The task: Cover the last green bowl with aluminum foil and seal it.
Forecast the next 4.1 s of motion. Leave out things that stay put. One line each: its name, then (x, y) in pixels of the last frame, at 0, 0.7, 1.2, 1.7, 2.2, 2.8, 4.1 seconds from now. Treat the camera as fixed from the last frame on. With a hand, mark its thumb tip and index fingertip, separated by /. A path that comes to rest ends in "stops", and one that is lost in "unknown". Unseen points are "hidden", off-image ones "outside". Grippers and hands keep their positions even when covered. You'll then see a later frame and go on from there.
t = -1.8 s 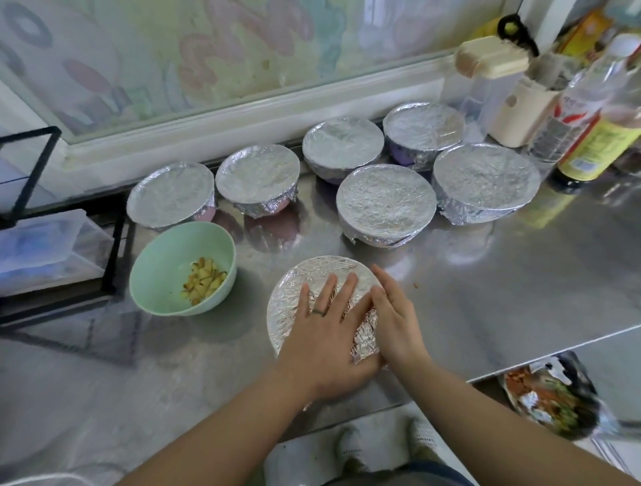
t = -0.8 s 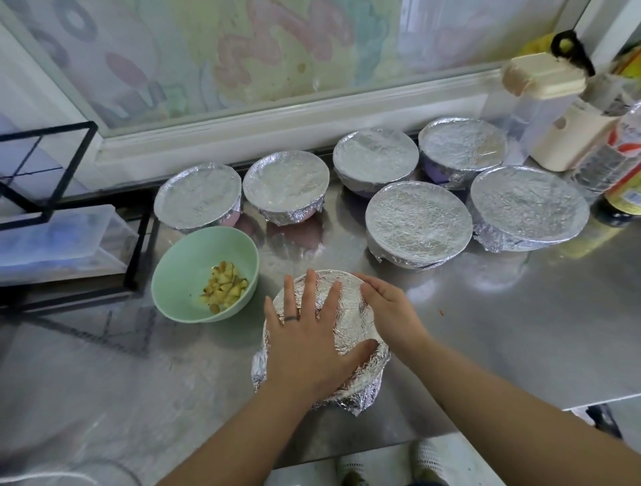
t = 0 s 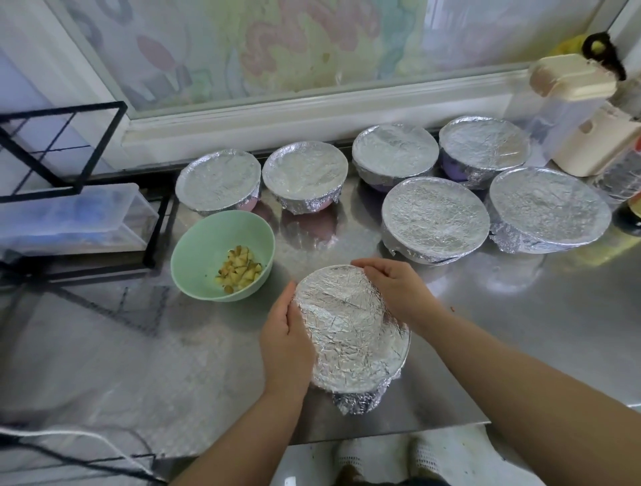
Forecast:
foil-covered green bowl: (351, 330) (367, 302) stops
left hand: (292, 304)/(291, 280) (318, 288)/(316, 282) (352, 365)/(334, 354) (339, 356)/(337, 354) (343, 349)/(304, 268) (347, 360)/(347, 334) (354, 352)/(350, 351)
right hand: (367, 270)/(351, 268) (377, 271)/(387, 242) (317, 328)/(328, 249) (316, 330)/(329, 250) (317, 329)/(329, 249) (364, 358)/(358, 309) (358, 354)/(357, 315)

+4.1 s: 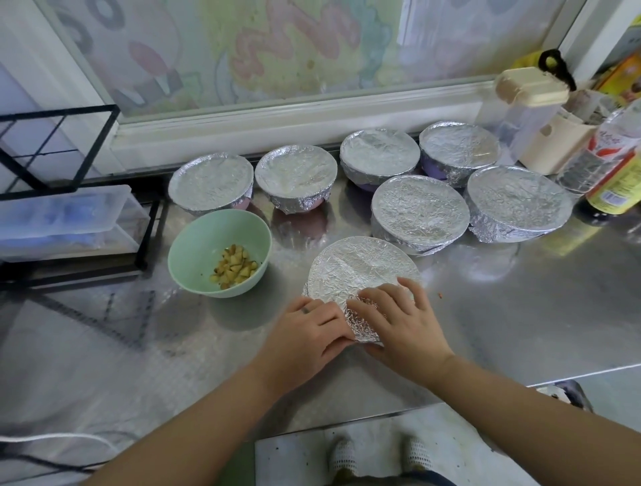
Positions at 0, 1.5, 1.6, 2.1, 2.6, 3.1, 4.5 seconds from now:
foil-covered green bowl: (363, 289) (359, 273) (360, 273) (354, 270) stops
left hand: (353, 336)/(349, 336) (350, 323)/(348, 324) (349, 322)/(347, 326) (338, 322)/(332, 307) (336, 319)/(335, 314) (335, 315)/(335, 313) (336, 313)/(336, 311)
right hand: (356, 341)/(353, 304) (356, 322)/(360, 325) (357, 320)/(362, 324) (356, 315)/(357, 314) (355, 311)/(360, 318) (344, 302)/(359, 310) (345, 309)/(354, 314)

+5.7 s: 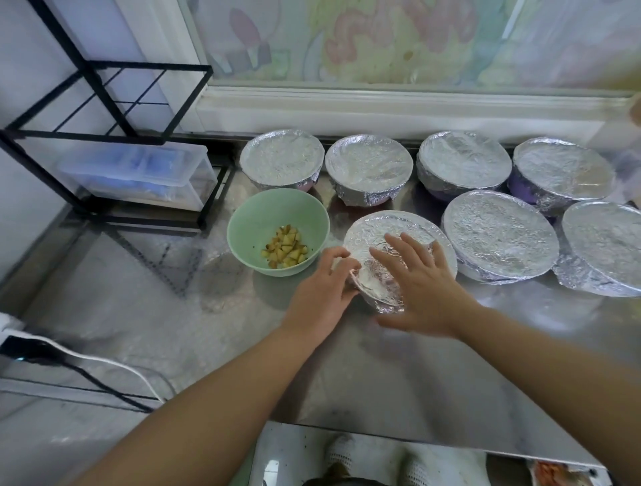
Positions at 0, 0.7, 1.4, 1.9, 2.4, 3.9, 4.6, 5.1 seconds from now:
foil-covered green bowl: (399, 262) (397, 261) (393, 264) (396, 260) (396, 261) (399, 260) (398, 257) (389, 250)
left hand: (357, 292)/(354, 271) (372, 291)/(381, 280) (359, 266)/(369, 258) (368, 301)/(376, 305) (375, 310)/(368, 307) (365, 292)/(369, 272) (368, 286)/(373, 269) (358, 297)/(353, 281)
right hand: (372, 318)/(373, 248) (368, 290)/(382, 213) (365, 254)/(390, 211) (386, 303)/(391, 306) (384, 305)/(390, 310) (392, 310)/(388, 263) (377, 315)/(375, 264) (382, 271)/(393, 210)

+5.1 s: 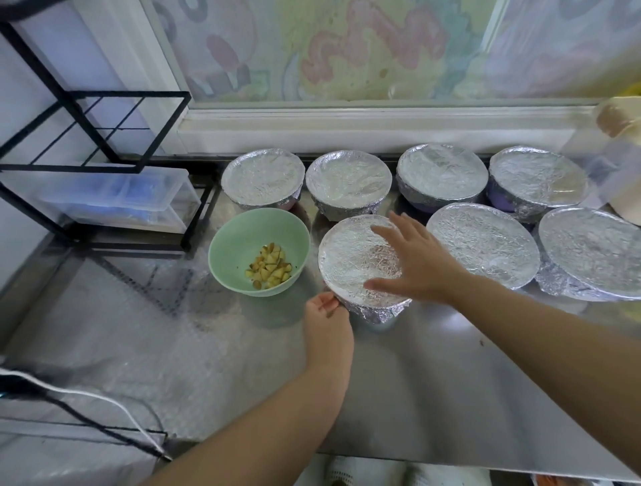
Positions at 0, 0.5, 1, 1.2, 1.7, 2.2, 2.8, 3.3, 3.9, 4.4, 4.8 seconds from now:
left hand: (341, 314)/(336, 299) (364, 314)/(348, 306) (356, 312)/(356, 312) (358, 309)/(355, 311) (355, 309)/(361, 307) (344, 299)/(353, 289) (333, 281)/(358, 271) (303, 265)/(332, 262) (338, 300)/(327, 294) (335, 300)/(328, 297) (334, 297)/(330, 301)
right hand: (362, 288)/(372, 225) (332, 295)/(361, 219) (332, 296)/(362, 220) (331, 296)/(363, 220) (330, 295)/(364, 220) (326, 294)/(369, 223) (324, 295)/(370, 225) (330, 280)/(383, 229) (326, 288)/(359, 213) (321, 293)/(355, 216) (320, 293)/(356, 217)

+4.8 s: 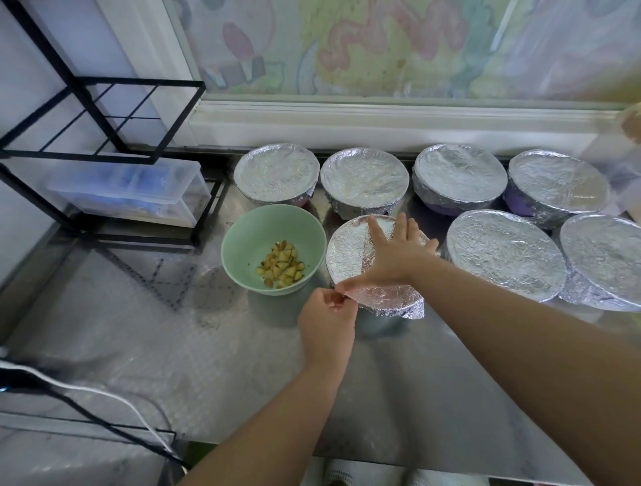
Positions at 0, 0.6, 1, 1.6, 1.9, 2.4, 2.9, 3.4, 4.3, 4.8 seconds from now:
foil-covered green bowl: (379, 266) (379, 265) (380, 266) (380, 268) (380, 272) (381, 273) (384, 279) (386, 281) (387, 285) (387, 286)
left hand: (350, 298)/(345, 302) (358, 328)/(351, 297) (328, 288)/(337, 270) (332, 295)/(335, 280) (351, 313)/(341, 296) (353, 310)/(345, 303) (342, 304)/(343, 303) (340, 312)/(348, 279) (344, 311)/(341, 309) (354, 328)/(349, 293)
right hand: (336, 293)/(372, 217) (336, 292)/(373, 216) (335, 292)/(373, 217) (332, 289)/(379, 219) (333, 282)/(379, 212) (330, 292)/(357, 214) (328, 286)/(367, 216) (324, 273)/(384, 221) (329, 298)/(366, 225) (329, 294)/(372, 226)

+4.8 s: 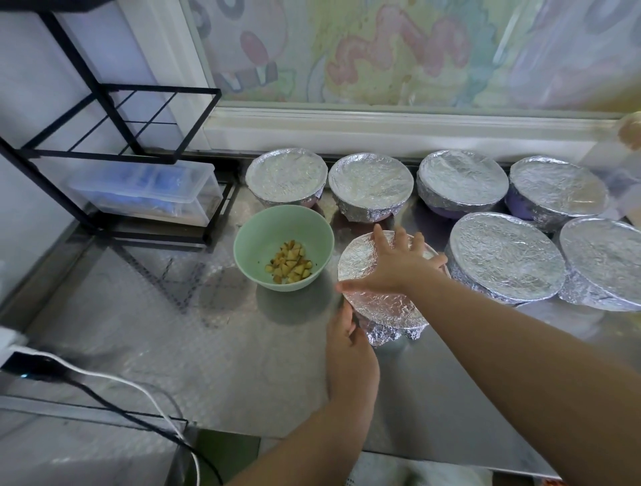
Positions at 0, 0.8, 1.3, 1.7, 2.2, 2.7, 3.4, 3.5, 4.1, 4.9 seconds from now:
left hand: (361, 323)/(355, 289) (352, 311)/(343, 291) (344, 309)/(350, 305) (345, 309)/(342, 303) (352, 315)/(354, 296) (340, 295)/(347, 275) (357, 322)/(350, 317) (358, 322)/(351, 317) (357, 323)/(363, 317) (353, 307)/(351, 277)
right hand: (336, 290)/(378, 227) (343, 301)/(370, 228) (342, 300)/(371, 228) (342, 300)/(371, 228) (342, 297)/(373, 228) (334, 278)/(393, 226) (336, 298)/(371, 229) (336, 297)/(371, 229) (335, 296)/(375, 230) (339, 275)/(392, 228)

